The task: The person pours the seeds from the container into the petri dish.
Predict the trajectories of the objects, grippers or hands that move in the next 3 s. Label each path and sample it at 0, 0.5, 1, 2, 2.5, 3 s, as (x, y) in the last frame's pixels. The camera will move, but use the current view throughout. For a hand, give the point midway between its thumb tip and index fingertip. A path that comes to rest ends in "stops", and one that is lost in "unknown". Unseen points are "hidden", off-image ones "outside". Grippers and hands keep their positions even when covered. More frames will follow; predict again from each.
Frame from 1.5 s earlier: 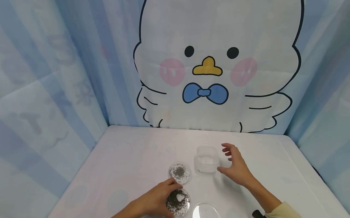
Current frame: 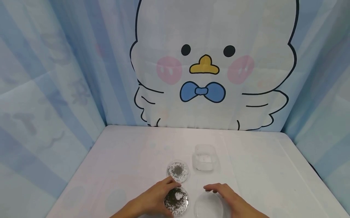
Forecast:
clear round petri dish lid: (209, 206) (222, 196) (213, 194) (213, 194) (191, 204) hidden
right hand: (208, 201) (219, 191) (214, 186) (206, 194) (188, 206) unknown

